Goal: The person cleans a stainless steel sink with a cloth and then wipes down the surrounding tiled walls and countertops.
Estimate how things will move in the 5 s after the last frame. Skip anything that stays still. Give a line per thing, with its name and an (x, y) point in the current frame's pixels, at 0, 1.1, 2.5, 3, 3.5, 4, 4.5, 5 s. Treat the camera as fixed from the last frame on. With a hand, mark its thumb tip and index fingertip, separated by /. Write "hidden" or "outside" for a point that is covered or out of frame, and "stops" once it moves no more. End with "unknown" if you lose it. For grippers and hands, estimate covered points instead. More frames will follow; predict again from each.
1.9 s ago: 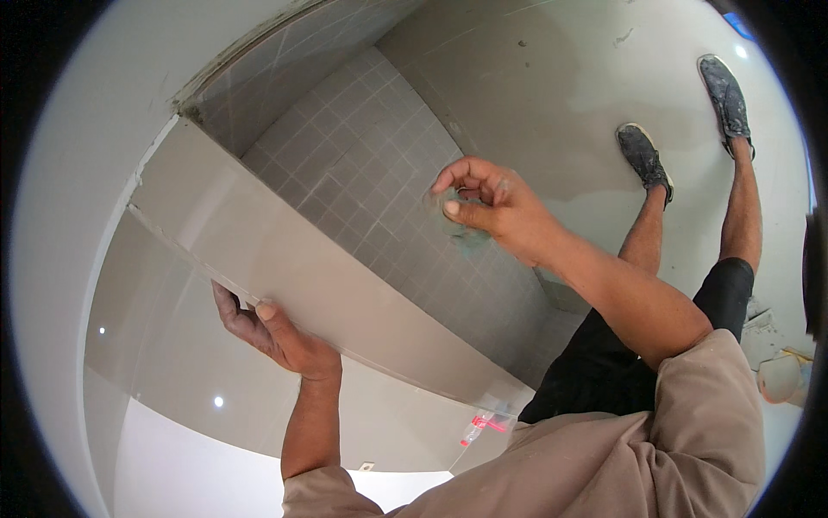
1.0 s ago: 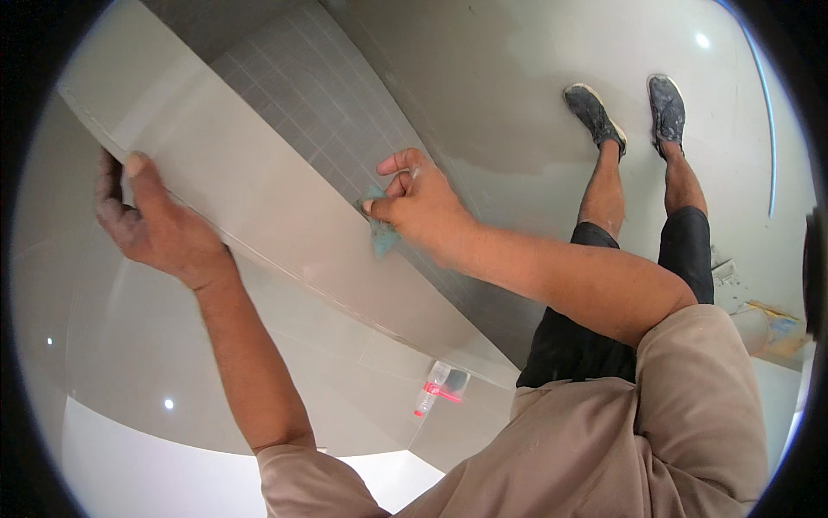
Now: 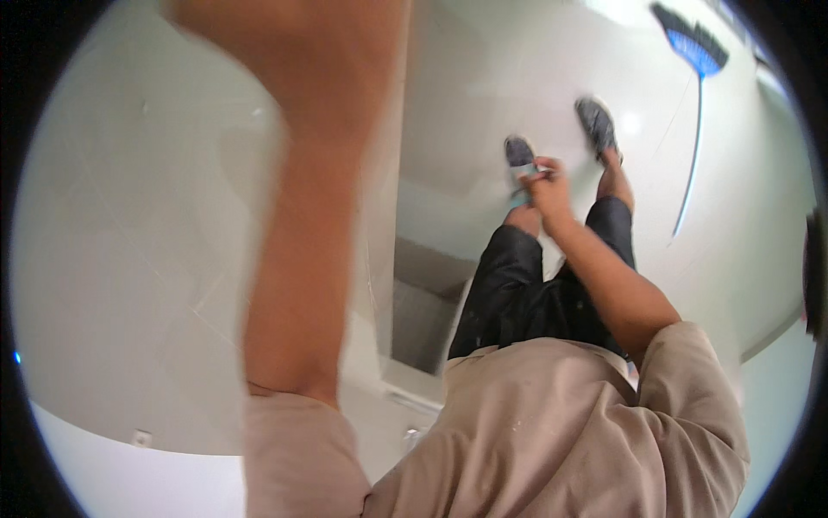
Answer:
teal scouring cloth: (523, 184) (730, 72) (725, 108) (563, 71) (451, 101) (455, 87) (506, 74) (470, 206)

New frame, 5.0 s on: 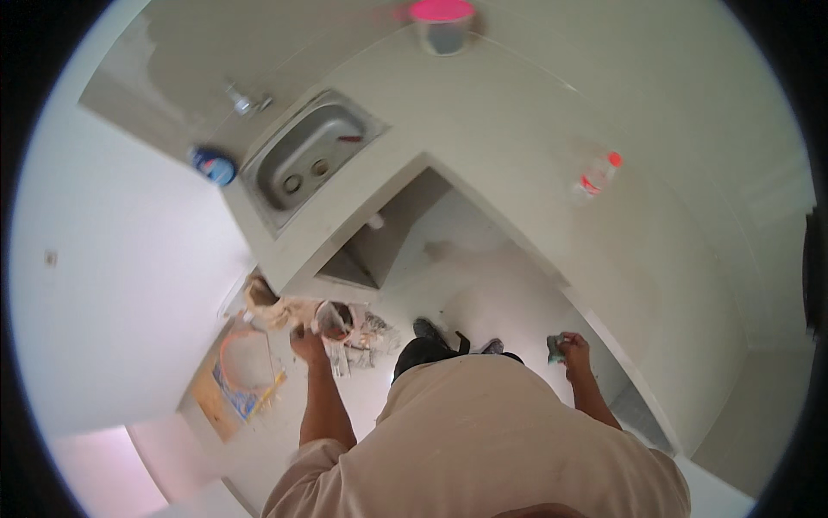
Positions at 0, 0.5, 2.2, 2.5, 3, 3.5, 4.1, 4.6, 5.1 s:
teal scouring cloth: (555, 347) (442, 197) (295, 156) (299, 159) (316, 168) (324, 166) (331, 167) (320, 157) (314, 153)
left hand: (308, 326)/(303, 321) (281, 266)/(279, 261) (279, 249)/(264, 249) (278, 247)/(265, 248) stops
right hand: (559, 343)/(561, 333) (445, 189)/(439, 178) (294, 152)/(297, 151) (292, 157)/(297, 157) (305, 167)/(310, 168) (313, 165)/(313, 167) (317, 164)/(320, 166) (311, 153)/(313, 156) (310, 149)/(311, 152)

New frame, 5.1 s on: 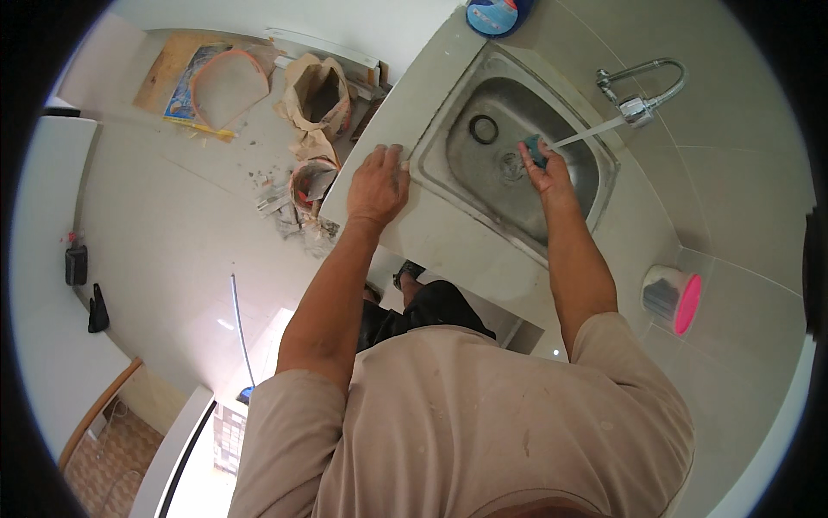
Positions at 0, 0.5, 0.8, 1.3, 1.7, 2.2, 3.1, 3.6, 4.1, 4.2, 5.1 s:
teal scouring cloth: (534, 150) (535, 143) (530, 160) (558, 141) (555, 120) (518, 146) (545, 155) (575, 165) (591, 101) (587, 106) (546, 151)
left hand: (406, 166)/(399, 148) (324, 202)/(317, 179) (255, 348)/(255, 345) (237, 358)/(241, 354) (238, 362)/(242, 356) (265, 372)/(267, 369) (263, 350)/(264, 349) (263, 344)/(265, 343) (261, 344)/(262, 341) (258, 335)/(262, 332) (314, 363)/(318, 363)
right hand: (541, 148)/(535, 143) (538, 136)/(534, 129) (533, 153)/(526, 152) (563, 133)/(558, 130) (559, 113)/(552, 106) (519, 132)/(515, 130) (543, 151)/(539, 156) (584, 161)/(577, 159) (588, 100)/(600, 89) (605, 106)/(619, 98) (538, 140)/(545, 138)

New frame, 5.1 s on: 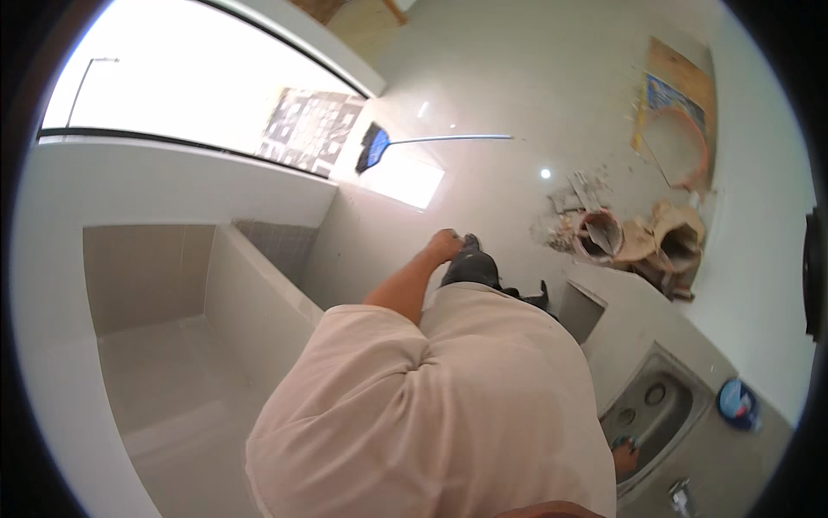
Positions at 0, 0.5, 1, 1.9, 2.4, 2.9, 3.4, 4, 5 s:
teal scouring cloth: (624, 444) (695, 289) (601, 162) (392, 85) (272, 199) (247, 258) (241, 271) (241, 271) hidden
left hand: (461, 240)/(456, 243) (429, 235)/(425, 243) (405, 248)/(406, 252) (350, 209)/(350, 207) (276, 264)/(274, 264) (267, 293)/(271, 295) (271, 300)/(276, 305) (263, 281)/(264, 288) outside
right hand: (636, 437)/(635, 443) (707, 281)/(715, 278) (599, 149)/(607, 146) (400, 83)/(398, 82) (275, 196)/(276, 192) (248, 254)/(247, 252) (299, 176)/(304, 172) (483, 149)/(494, 153) (421, 285)/(416, 284)

